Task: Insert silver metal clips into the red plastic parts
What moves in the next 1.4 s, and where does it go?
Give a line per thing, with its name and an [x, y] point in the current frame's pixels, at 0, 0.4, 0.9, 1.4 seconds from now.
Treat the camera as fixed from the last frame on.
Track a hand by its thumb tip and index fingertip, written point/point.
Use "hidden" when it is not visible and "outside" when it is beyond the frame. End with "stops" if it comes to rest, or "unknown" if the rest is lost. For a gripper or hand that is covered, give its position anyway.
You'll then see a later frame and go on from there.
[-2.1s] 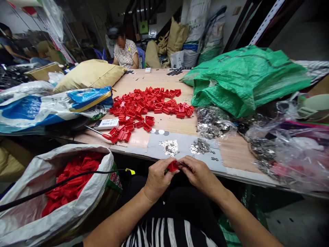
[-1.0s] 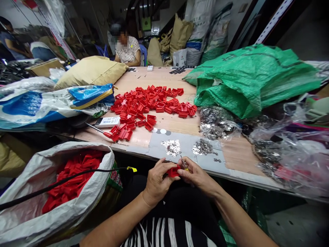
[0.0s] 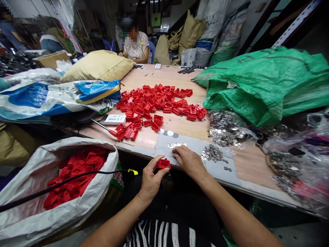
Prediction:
small yellow-handled screwdriver: [181, 159] [177, 152] [180, 158] [181, 163]
left hand: [168, 168]/[164, 157] [169, 165]/[166, 156] [173, 165]/[172, 156] [172, 163]/[167, 150]
right hand: [175, 154]/[174, 153] [174, 152]/[173, 153] [171, 158]/[171, 155] [176, 164]/[173, 164]

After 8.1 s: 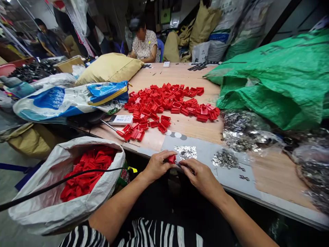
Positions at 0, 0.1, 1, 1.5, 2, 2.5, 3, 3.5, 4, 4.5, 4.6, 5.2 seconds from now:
red plastic part: [171, 159] [171, 159] [176, 162] [171, 158] [170, 158] [170, 157] [170, 159] [173, 170] [170, 171] [151, 160] [129, 153] hidden
small yellow-handled screwdriver: [181, 166] [181, 166] [192, 164] [189, 166] [180, 165] [179, 166] [177, 164] hidden hidden hidden hidden hidden
left hand: [177, 165]/[179, 154] [177, 165]/[179, 154] [184, 172]/[181, 158] [177, 166]/[175, 154] [173, 164]/[176, 153] [174, 164]/[178, 153] [175, 165]/[176, 156] [170, 162]/[168, 165] [166, 162]/[170, 164] [149, 164]/[165, 162] [152, 168]/[167, 168] [151, 172]/[159, 176]
right hand: [185, 165]/[178, 165] [185, 165]/[179, 164] [184, 162]/[187, 164] [186, 165]/[183, 164] [182, 166]/[177, 163] [182, 166]/[176, 165] [179, 166]/[174, 164] [183, 175]/[176, 160] [180, 172]/[172, 166] [152, 162]/[155, 162] [133, 158]/[132, 158] [141, 142]/[141, 129]

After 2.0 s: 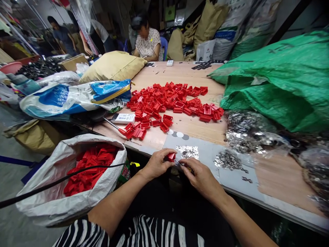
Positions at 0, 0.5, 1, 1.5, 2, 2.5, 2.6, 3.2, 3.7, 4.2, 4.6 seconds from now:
red plastic part: [171, 157] [172, 156] [171, 158] [174, 169] [171, 170] [152, 158] [130, 151] hidden hidden hidden hidden
red plastic part: hidden hidden hidden hidden hidden hidden hidden [143, 132] [154, 159] [170, 188] [172, 189]
left hand: [174, 163]/[178, 152] [176, 163]/[179, 153] [176, 164]/[178, 155] [172, 162]/[169, 165] [168, 162]/[172, 164] [150, 162]/[166, 162] [153, 166]/[168, 168] [152, 171]/[160, 175] [147, 166]/[158, 167] [170, 186]/[171, 176] [172, 185]/[174, 176]
right hand: [184, 166]/[178, 163] [183, 166]/[177, 165] [181, 165]/[176, 163] [184, 174]/[177, 160] [181, 171]/[174, 166] [154, 160]/[156, 161] [134, 156]/[134, 156] [143, 140]/[143, 127] [157, 166]/[151, 151] [207, 166]/[204, 164] [217, 162]/[216, 162]

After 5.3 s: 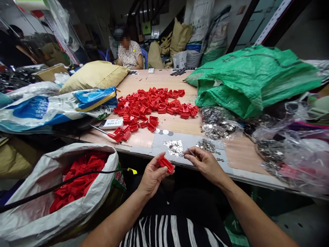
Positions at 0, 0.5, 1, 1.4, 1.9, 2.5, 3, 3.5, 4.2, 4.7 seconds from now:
red plastic part: [166, 164] [169, 167] [170, 172] [170, 174] [171, 174] [171, 174] [171, 171] [170, 166] [173, 173] [170, 169]
small yellow-handled screwdriver: [189, 155] [183, 163] [182, 166] [184, 167] [185, 166] [186, 165] [184, 164] [185, 162] [185, 169] [184, 166]
left hand: [168, 167]/[164, 153] [166, 163]/[170, 156] [169, 166]/[175, 165] [167, 168]/[174, 165] [168, 168]/[174, 164] [169, 166]/[172, 164] [168, 160]/[174, 159] [175, 170]/[176, 160] [177, 178]/[179, 169] [172, 173]/[171, 165]
right hand: [185, 154]/[185, 156] [178, 162]/[177, 164] [177, 166]/[171, 167] [178, 167]/[174, 168] [178, 166]/[174, 168] [176, 166]/[180, 169] [175, 165]/[181, 167] [176, 161]/[180, 162] [178, 171]/[180, 170] [178, 168]/[178, 167]

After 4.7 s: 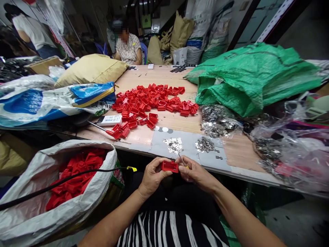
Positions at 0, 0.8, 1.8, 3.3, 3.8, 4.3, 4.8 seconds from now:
red plastic part: [170, 167] [156, 157] [156, 164] [162, 167] [165, 167] [166, 165] [168, 163]
small yellow-handled screwdriver: [185, 164] [190, 147] [189, 152] [180, 165] [180, 168] [183, 167] [180, 163]
left hand: [173, 171]/[171, 162] [159, 159]/[157, 153] [159, 168]/[157, 160] [165, 172]/[165, 159] [170, 174]/[170, 161] [169, 169]/[166, 155] [173, 168]/[171, 153]
right hand: [178, 165]/[178, 164] [186, 149]/[187, 149] [185, 149]/[184, 148] [170, 166]/[172, 163] [170, 169]/[173, 166] [174, 166]/[176, 165] [171, 163]/[176, 166]

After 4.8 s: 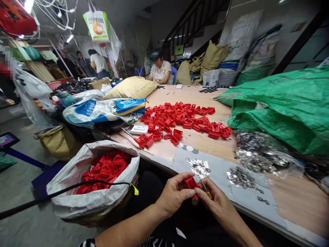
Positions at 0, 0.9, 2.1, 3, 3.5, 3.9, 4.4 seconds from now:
red plastic part: [192, 185] [179, 166] [180, 167] [183, 176] [179, 178] [178, 179] [122, 157]
small yellow-handled screwdriver: [207, 191] [198, 179] [188, 176] hidden hidden hidden hidden
left hand: [199, 193]/[196, 175] [183, 172]/[186, 162] [184, 173]/[188, 163] [180, 171]/[178, 173] [175, 170]/[179, 171] [174, 171]/[177, 173] [146, 167]/[155, 164]
right hand: [196, 187]/[201, 193] [193, 177]/[188, 174] [191, 175]/[186, 175] [191, 182]/[184, 168] [188, 182]/[180, 170] [187, 177]/[179, 176] [131, 168]/[127, 161]

